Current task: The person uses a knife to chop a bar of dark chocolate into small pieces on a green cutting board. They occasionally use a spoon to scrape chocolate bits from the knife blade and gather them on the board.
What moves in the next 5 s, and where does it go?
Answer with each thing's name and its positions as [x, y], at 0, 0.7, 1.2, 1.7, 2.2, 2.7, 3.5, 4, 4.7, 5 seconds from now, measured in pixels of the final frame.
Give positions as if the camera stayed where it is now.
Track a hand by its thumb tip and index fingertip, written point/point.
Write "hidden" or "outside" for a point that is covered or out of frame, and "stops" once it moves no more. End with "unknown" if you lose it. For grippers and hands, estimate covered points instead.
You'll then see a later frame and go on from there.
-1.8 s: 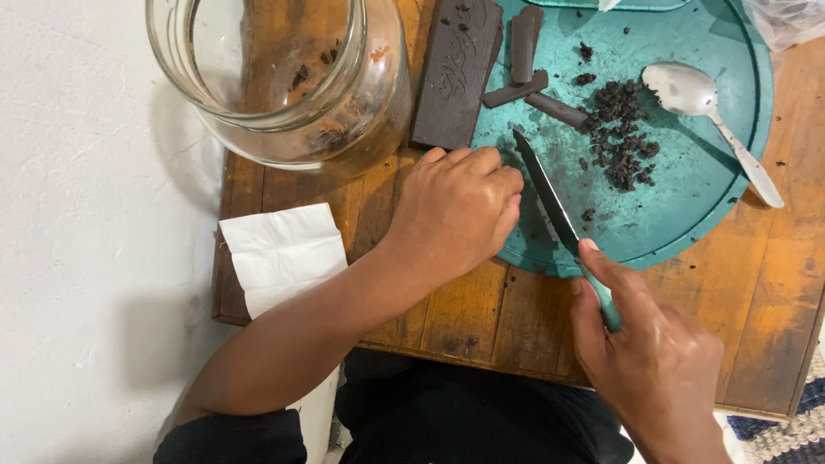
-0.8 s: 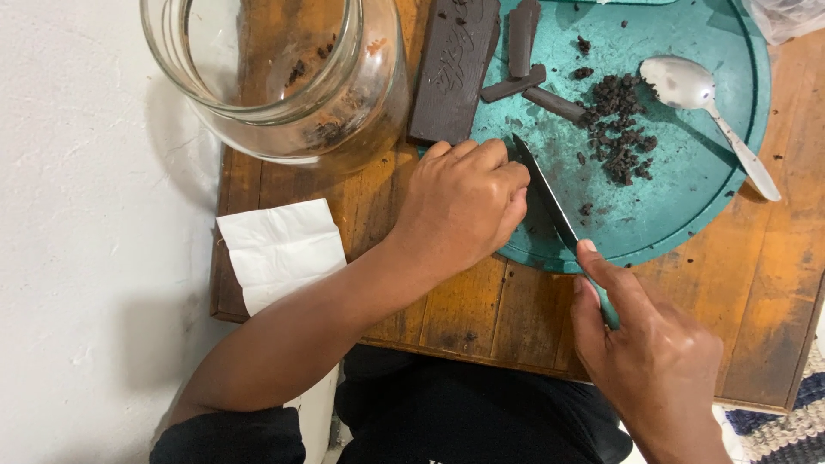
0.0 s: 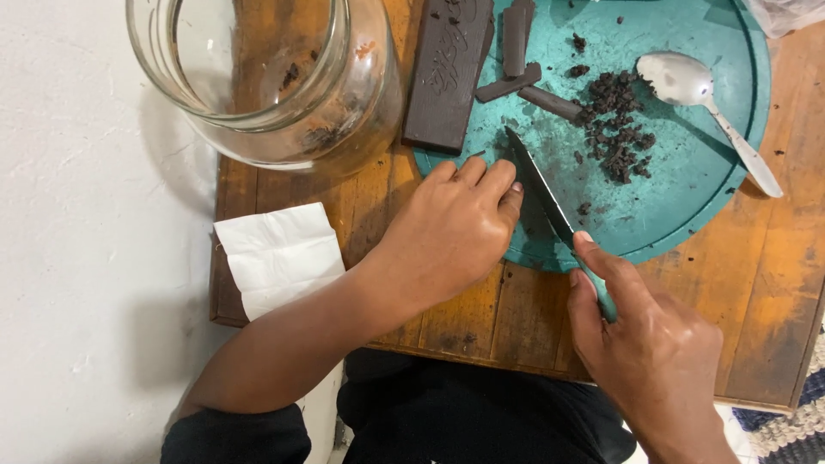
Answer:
knife with teal handle: [562, 228] [560, 239] [559, 241] [576, 238] [584, 278] [625, 238] [564, 201] [549, 197] [547, 197] [541, 206]
metal spoon: [708, 103] [708, 103] [708, 103] [708, 103] [708, 103] [708, 103] [708, 103] [711, 121] [649, 210] [667, 191]
left hand: [507, 199]/[505, 193] [498, 217]/[506, 196] [497, 216]/[503, 200] [499, 212]/[484, 223] [480, 234]/[454, 243] [481, 236]/[456, 235] [567, 231]/[547, 252] [562, 227]/[537, 233] [538, 235]/[540, 237] [524, 244]/[531, 247]
right hand: [584, 273]/[583, 243] [585, 284]/[582, 253] [581, 290]/[580, 255] [595, 290]/[598, 252] [632, 328]/[624, 296] [653, 284]/[654, 249] [579, 296]/[597, 239] [741, 142]/[754, 131] [698, 207]/[688, 216] [709, 193]/[705, 199]

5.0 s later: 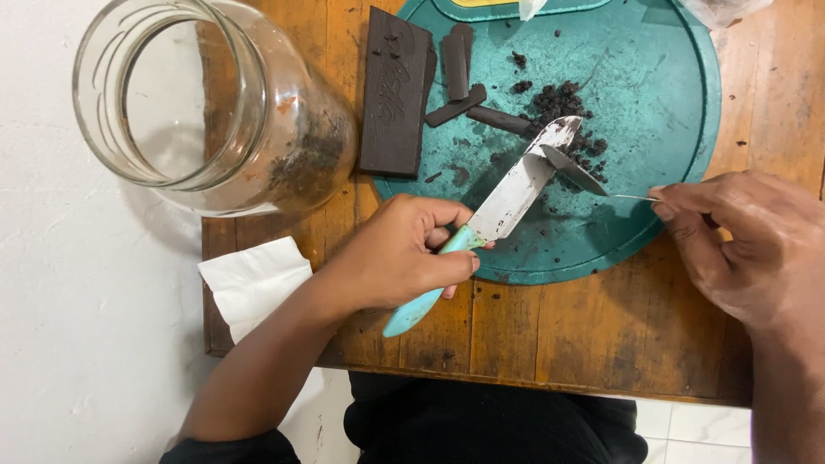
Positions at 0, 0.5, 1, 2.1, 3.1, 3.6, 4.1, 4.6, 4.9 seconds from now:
knife with teal handle: [487, 224] [475, 230] [498, 246] [491, 215] [484, 192] [469, 194] [508, 216] [499, 200] [495, 196]
metal spoon: [617, 196] [640, 174] [632, 176] [690, 234] [603, 240] [632, 208] [645, 194] [652, 220] [675, 242]
left hand: [474, 262]/[483, 264] [457, 267]/[450, 277] [473, 276]/[468, 290] [469, 251]/[459, 247] [430, 213]/[469, 198] [410, 211]/[449, 197] [459, 222]/[492, 218] [452, 213]/[485, 203] [449, 210]/[481, 197]
right hand: [661, 194]/[658, 200] [684, 178]/[677, 178] [676, 209]/[663, 202] [729, 269]/[720, 266] [633, 263]/[641, 257] [664, 226]/[672, 225] [678, 229]/[660, 227] [677, 253]/[664, 250] [704, 273]/[693, 269]

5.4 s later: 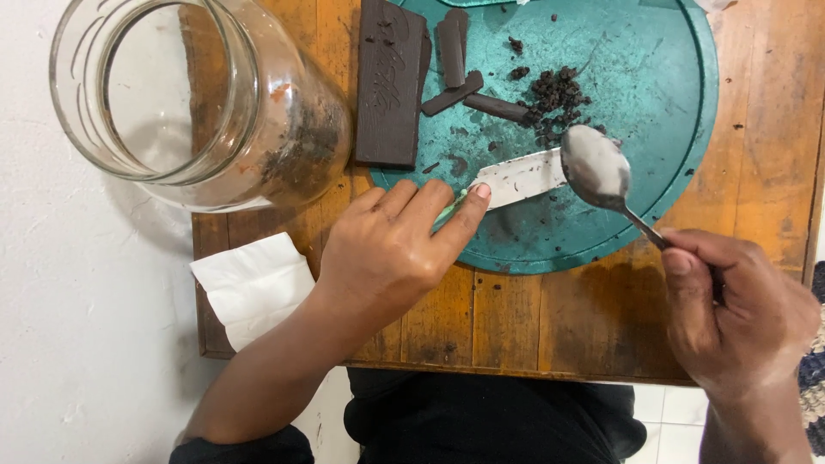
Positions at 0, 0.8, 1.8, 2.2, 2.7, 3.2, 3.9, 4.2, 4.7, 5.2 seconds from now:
knife with teal handle: [495, 186] [497, 186] [483, 161] [492, 157] [533, 252] [609, 217] [594, 216] [595, 217] [610, 228] [609, 240]
metal spoon: [633, 217] [661, 187] [670, 102] [647, 120] [654, 128] stops
dark chocolate stick: [495, 107] [495, 107] [495, 107] [495, 107] [495, 107] [495, 107] [514, 115] [507, 128] [506, 136] [507, 153]
left hand: [446, 196]/[476, 192] [447, 185]/[480, 190] [445, 196]/[448, 163] [464, 199]/[468, 159] [535, 281]/[524, 240] [581, 355]/[568, 300] [492, 121]/[490, 99] [490, 133]/[478, 120] [495, 138]/[486, 121] [484, 149]/[485, 149]
right hand: [685, 247]/[687, 232] [714, 224]/[707, 212] [701, 131]/[707, 118] [676, 147]/[677, 134] [559, 289]/[547, 249] [611, 260]/[620, 260] [611, 262]/[610, 242] [611, 264]/[612, 243] [632, 283]/[637, 263] [630, 293]/[632, 267]

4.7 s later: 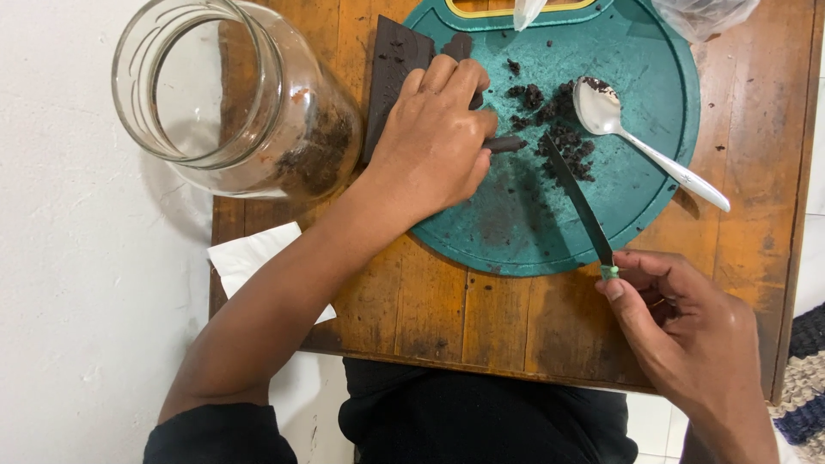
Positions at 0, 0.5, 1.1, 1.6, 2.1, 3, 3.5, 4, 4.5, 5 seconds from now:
knife with teal handle: [594, 233] [593, 244] [553, 253] [588, 250] [588, 241] [574, 243] [585, 245] [579, 246] [553, 254] [538, 261]
dark chocolate stick: [500, 144] [500, 159] [471, 138] [479, 143] [477, 214] [485, 242] [464, 181] [489, 206] [498, 200] [489, 192]
left hand: [491, 147]/[483, 131] [480, 155]/[481, 156] [458, 152]/[469, 114] [471, 160]/[478, 123] [489, 224]/[483, 194] [488, 252]/[484, 221] [471, 188]/[481, 166] [484, 217]/[483, 186] [493, 211]/[485, 196] [489, 210]/[479, 207]
right hand: [612, 284]/[619, 266] [610, 293]/[614, 270] [572, 291]/[585, 264] [602, 283]/[619, 268] [599, 273]/[621, 255] [597, 273]/[609, 253] [602, 274]/[614, 250] [598, 282]/[607, 257] [576, 309]/[579, 270] [559, 311]/[554, 270]

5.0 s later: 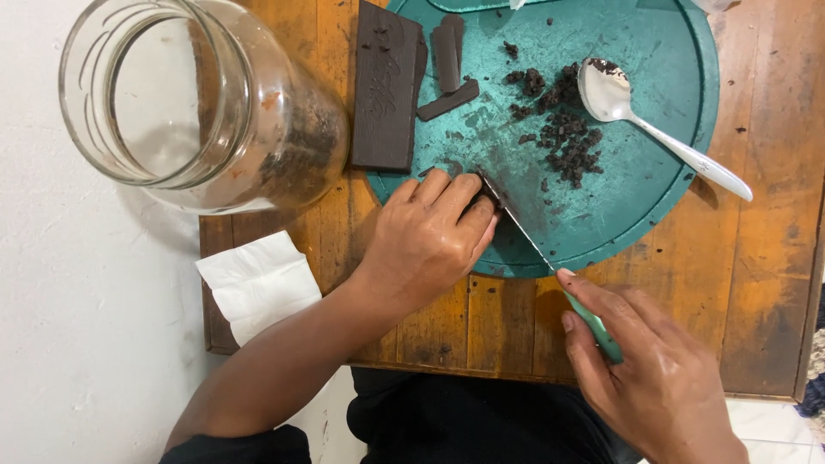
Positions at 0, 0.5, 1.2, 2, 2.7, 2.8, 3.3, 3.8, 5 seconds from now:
knife with teal handle: [547, 263] [547, 261] [545, 261] [539, 247] [534, 221] [533, 226] [532, 247] [530, 251] [526, 220]
dark chocolate stick: [491, 193] [489, 194] [490, 195] [490, 195] [502, 206] [500, 203] [491, 204] [487, 203] [496, 205]
right hand: [570, 317]/[564, 274] [572, 307]/[566, 276] [577, 302]/[565, 272] [564, 280]/[555, 254] [555, 252]/[554, 228] [555, 258]/[555, 235] [554, 284]/[550, 256] [552, 283]/[544, 258] [546, 248]/[544, 224]

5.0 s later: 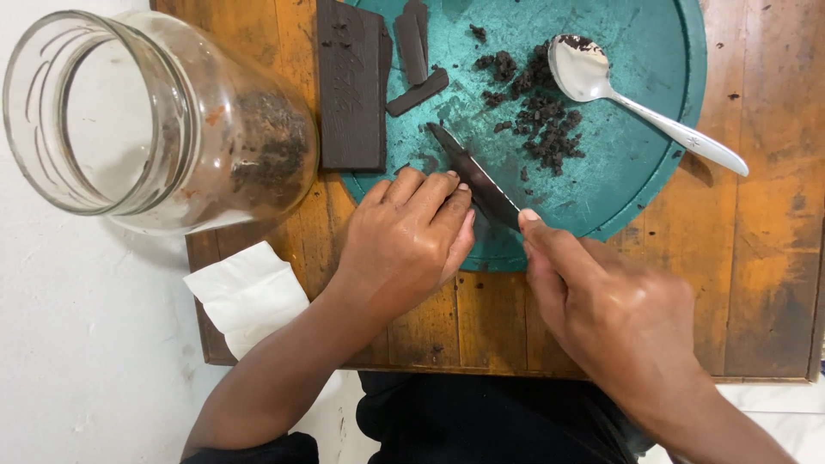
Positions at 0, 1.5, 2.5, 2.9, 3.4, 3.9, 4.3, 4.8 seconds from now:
knife with teal handle: [508, 214] [495, 210] [547, 233] [537, 243] [562, 231] [609, 220] [599, 222] [593, 211]
dark chocolate stick: [476, 200] [474, 202] [503, 198] [501, 218] [475, 211] [469, 190] [470, 203] [469, 196]
left hand: [471, 211]/[465, 190] [465, 216]/[460, 190] [468, 209]/[466, 192] [489, 217]/[482, 209] [460, 210]/[453, 205] [447, 212]/[458, 198] [447, 197]/[470, 190] [461, 201]/[469, 190]
right hand: [530, 242]/[526, 218] [508, 238]/[518, 237] [555, 275]/[562, 259] [552, 272]/[561, 271] [571, 267]/[581, 257] [621, 261]/[652, 237] [611, 252]/[639, 229] [609, 241]/[638, 225]

